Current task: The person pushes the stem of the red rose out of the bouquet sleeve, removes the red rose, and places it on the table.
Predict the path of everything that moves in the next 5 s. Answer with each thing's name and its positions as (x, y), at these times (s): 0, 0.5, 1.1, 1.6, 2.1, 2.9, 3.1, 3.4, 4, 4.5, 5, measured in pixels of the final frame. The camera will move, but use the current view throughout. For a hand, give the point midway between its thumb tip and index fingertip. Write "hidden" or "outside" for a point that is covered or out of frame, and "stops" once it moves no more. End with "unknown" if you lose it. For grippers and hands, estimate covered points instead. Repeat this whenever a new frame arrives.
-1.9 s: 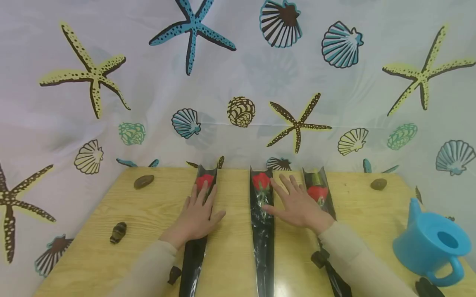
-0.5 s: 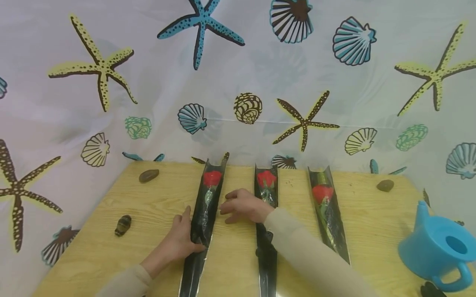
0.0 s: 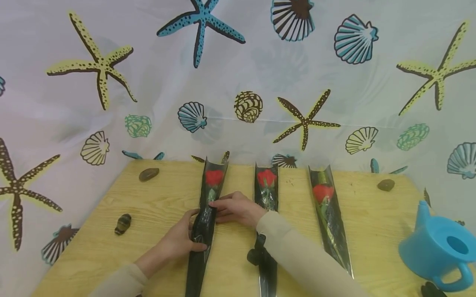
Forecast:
red rose with green stem: (211, 196) (219, 186) (255, 170) (263, 168) (265, 167) (267, 162) (272, 159) (285, 153) (292, 157) (293, 153) (288, 158)
black plastic bouquet sleeve: (204, 229) (214, 222) (237, 207) (243, 207) (245, 207) (246, 204) (247, 203) (253, 203) (256, 204) (254, 201) (255, 207)
left hand: (194, 220) (204, 216) (219, 229) (221, 232) (227, 232) (230, 220) (228, 226) (227, 237) (228, 231) (226, 228) (224, 227)
right hand: (202, 198) (210, 187) (239, 163) (243, 163) (241, 171) (235, 175) (239, 171) (244, 165) (258, 154) (252, 159) (247, 174)

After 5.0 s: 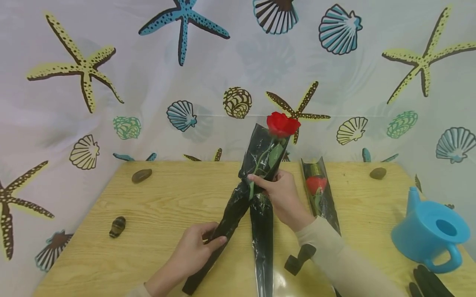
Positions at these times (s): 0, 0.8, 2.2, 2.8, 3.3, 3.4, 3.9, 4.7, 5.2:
red rose with green stem: (265, 154) (272, 165) (292, 161) (284, 159) (291, 152) (292, 150) (293, 147) (290, 153) (290, 156)
black plastic bouquet sleeve: (239, 204) (241, 212) (243, 209) (240, 214) (241, 213) (242, 214) stops
left hand: (217, 225) (218, 241) (216, 233) (219, 237) (218, 240) (218, 241) (216, 242) (221, 234) (223, 234)
right hand: (238, 171) (246, 177) (266, 159) (252, 168) (259, 160) (260, 159) (264, 155) (273, 150) (269, 152)

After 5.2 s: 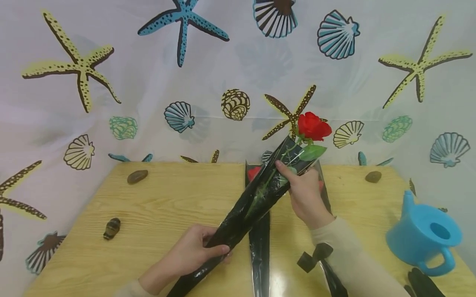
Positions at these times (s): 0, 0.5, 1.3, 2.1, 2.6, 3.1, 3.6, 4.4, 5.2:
red rose with green stem: (288, 158) (287, 155) (290, 144) (289, 143) (293, 142) (286, 142) (282, 141) (285, 162) (302, 159)
black plastic bouquet sleeve: (242, 215) (245, 219) (244, 218) (244, 216) (242, 217) (242, 217) (239, 217) (239, 221) (236, 226)
left hand: (220, 237) (223, 240) (220, 242) (230, 234) (230, 232) (228, 236) (228, 219) (227, 232) (223, 236)
right hand: (267, 154) (259, 165) (263, 161) (260, 160) (258, 163) (260, 162) (253, 163) (274, 145) (292, 138)

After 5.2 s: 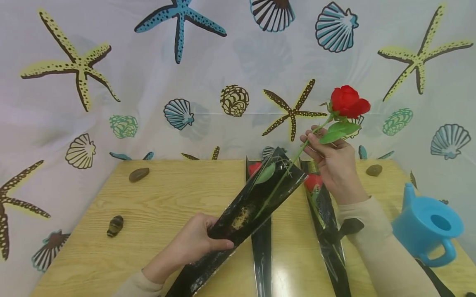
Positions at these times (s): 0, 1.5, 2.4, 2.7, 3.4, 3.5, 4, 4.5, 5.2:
red rose with green stem: (300, 153) (311, 170) (230, 217) (217, 219) (211, 214) stops
black plastic bouquet sleeve: (237, 222) (194, 204) (185, 218) (182, 220) (176, 222) stops
red rose with green stem: (254, 170) (254, 170) (254, 170) (254, 170) (254, 170) (254, 170) (254, 170) (254, 170) (261, 184)
black plastic bouquet sleeve: (262, 236) (262, 236) (262, 236) (262, 236) (262, 236) (262, 236) (262, 236) (262, 236) (259, 222)
left hand: (224, 231) (191, 198) (180, 198) (175, 198) (165, 192) (168, 190) (200, 188) (227, 212) (237, 209)
right hand: (291, 133) (306, 143) (219, 192) (211, 192) (213, 181) (222, 175) (255, 168) (252, 182) (248, 188)

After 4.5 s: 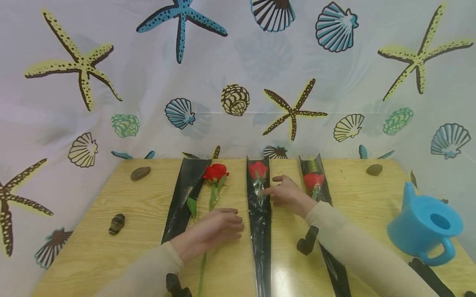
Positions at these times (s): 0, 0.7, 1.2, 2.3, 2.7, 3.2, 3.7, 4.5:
red rose with green stem: (259, 190) (261, 183) (271, 162) (278, 157) (274, 156) (291, 156) (294, 153) (291, 157)
black plastic bouquet sleeve: (260, 227) (259, 219) (253, 199) (257, 197) (255, 200) (259, 203) (263, 201) (261, 195)
left hand: (228, 210) (237, 207) (231, 221) (234, 215) (238, 213) (227, 238) (225, 234) (233, 219)
right hand: (252, 181) (249, 187) (260, 161) (252, 166) (244, 176) (260, 170) (266, 165) (255, 174)

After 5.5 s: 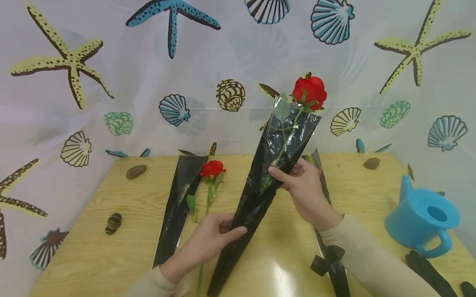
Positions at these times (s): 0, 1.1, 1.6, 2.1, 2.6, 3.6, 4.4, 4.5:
red rose with green stem: (289, 140) (287, 145) (297, 127) (293, 135) (289, 137) (281, 145) (290, 152) (292, 153)
black plastic bouquet sleeve: (257, 195) (256, 204) (261, 199) (256, 202) (251, 205) (251, 209) (249, 215) (248, 216)
left hand: (226, 224) (237, 220) (231, 236) (230, 228) (237, 215) (230, 213) (219, 232) (214, 229)
right hand: (261, 166) (252, 171) (271, 163) (277, 158) (252, 163) (265, 145) (279, 135) (282, 133)

